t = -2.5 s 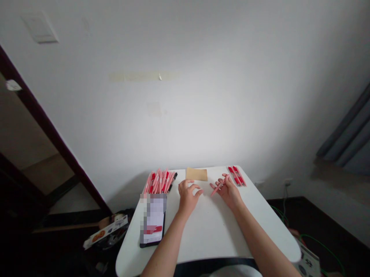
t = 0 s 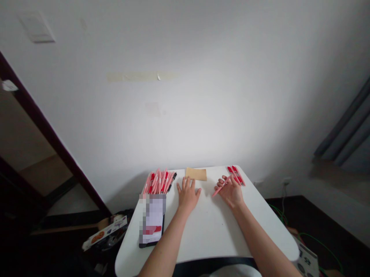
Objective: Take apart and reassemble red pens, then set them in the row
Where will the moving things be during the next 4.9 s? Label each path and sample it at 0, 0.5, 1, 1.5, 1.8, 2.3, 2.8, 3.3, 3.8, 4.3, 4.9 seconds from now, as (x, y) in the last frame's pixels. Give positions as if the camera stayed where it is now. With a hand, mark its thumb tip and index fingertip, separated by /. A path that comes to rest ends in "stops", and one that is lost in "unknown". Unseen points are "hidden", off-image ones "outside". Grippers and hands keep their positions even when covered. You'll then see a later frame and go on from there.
red pen: (223, 186) (220, 181) (216, 179) (212, 183) (213, 184) (214, 183) (213, 184) (212, 185) (213, 184) (215, 183) (222, 179)
brown paper slip: (196, 174) (199, 179) (205, 185) (206, 190) (206, 190) (208, 192) stops
left hand: (199, 189)/(196, 180) (200, 192)/(198, 186) (200, 193)/(201, 189) (200, 194)/(202, 193) (200, 196)/(199, 188) (203, 198)/(200, 188) stops
right hand: (231, 174)/(224, 178) (230, 174)/(224, 171) (218, 179)/(218, 180) (211, 183)/(208, 184) (211, 185)/(209, 184) (209, 185)/(208, 185) (208, 187)/(207, 186) (207, 188)/(207, 187) (209, 187)/(208, 187) (210, 187)/(209, 187) (218, 179)/(216, 180)

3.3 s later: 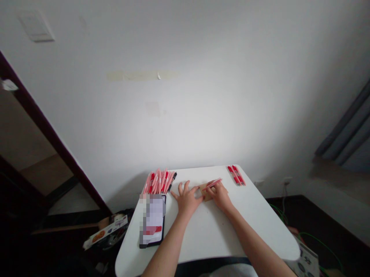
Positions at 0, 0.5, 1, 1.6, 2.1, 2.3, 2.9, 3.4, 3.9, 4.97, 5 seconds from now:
red pen: (212, 185) (213, 184) (215, 183) (223, 178) (228, 178) (226, 178) (227, 183) (226, 182) (222, 176) (225, 173) (225, 173)
right hand: (208, 187)/(207, 187) (209, 187)/(208, 187) (210, 186)/(209, 187) (218, 179)/(216, 179) (222, 178)/(221, 177) (223, 177)/(222, 174) (236, 175)/(229, 187) (234, 173)/(224, 182) (223, 178)/(219, 172) (229, 175)/(228, 177) (229, 175)/(228, 177)

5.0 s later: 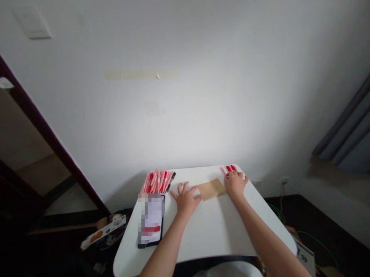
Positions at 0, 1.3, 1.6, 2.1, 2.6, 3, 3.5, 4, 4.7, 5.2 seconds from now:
brown paper slip: (211, 189) (215, 185) (216, 185) (215, 185) (216, 185) (216, 185) (215, 185) (215, 185) (208, 183) (200, 179)
left hand: (202, 197)/(198, 187) (216, 191)/(214, 185) (216, 191)/(214, 185) (216, 191)/(214, 185) (216, 192)/(214, 185) (215, 191)/(214, 186) (215, 192)/(214, 186) (216, 192)/(214, 186) (209, 189)/(210, 184) (197, 190)/(198, 185)
right hand: (228, 175)/(227, 176) (231, 178)/(229, 179) (232, 177)/(229, 178) (234, 178)/(230, 176) (234, 178)/(230, 176) (235, 178)/(230, 176) (235, 178)/(231, 176) (234, 177)/(231, 175) (216, 186)/(213, 186) (211, 182)/(209, 182)

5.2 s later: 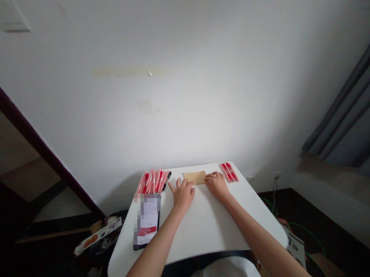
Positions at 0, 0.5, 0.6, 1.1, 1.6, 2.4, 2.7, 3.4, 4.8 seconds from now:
black pen with clear barrel: (166, 182) (166, 182) (166, 182) (166, 182) (166, 181) (170, 179) (172, 179) (174, 180) (193, 183)
left hand: (193, 189)/(193, 184) (189, 185)/(188, 177) (189, 185)/(188, 177) (184, 184)/(180, 176) (184, 184)/(179, 178) (183, 185)/(178, 178) (183, 185)/(179, 178) (173, 184)/(175, 180) (190, 186)/(192, 179)
right hand: (206, 180)/(204, 181) (202, 177)/(199, 175) (202, 178)/(199, 174) (205, 183)/(203, 177) stops

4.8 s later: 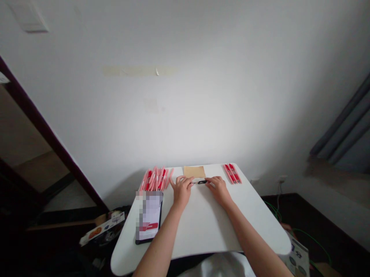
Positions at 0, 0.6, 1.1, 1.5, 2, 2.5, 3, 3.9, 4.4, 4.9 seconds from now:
left hand: (192, 185)/(195, 178) (193, 184)/(193, 179) (192, 183)/(193, 182) (196, 185)/(197, 183) (195, 185)/(196, 188) (195, 183)/(195, 183) stops

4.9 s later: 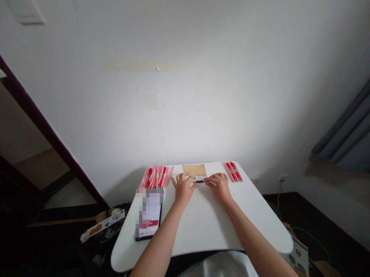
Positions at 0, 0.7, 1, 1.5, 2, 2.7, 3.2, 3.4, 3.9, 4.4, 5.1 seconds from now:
black pen with clear barrel: (195, 182) (197, 182) (196, 182) (194, 182) (189, 179) (184, 180) (188, 183) (188, 183) (188, 178) stops
left hand: (197, 183)/(195, 180) (197, 183)/(196, 182) (197, 183)/(196, 183) (194, 182)/(194, 182) (189, 180)/(190, 179) (185, 179)/(184, 181) (188, 183)/(185, 183) (188, 183)/(185, 184) (195, 185)/(194, 182) (197, 186)/(197, 184) (198, 188)/(198, 184)
right hand: (207, 181)/(204, 180) (207, 181)/(204, 180) (207, 181)/(204, 180) (210, 180)/(206, 178) (214, 176)/(210, 176) (213, 177)/(210, 176) (213, 177)/(210, 176) (213, 177)/(210, 176) (209, 180)/(205, 177) (207, 183)/(202, 181) (205, 185)/(202, 182)

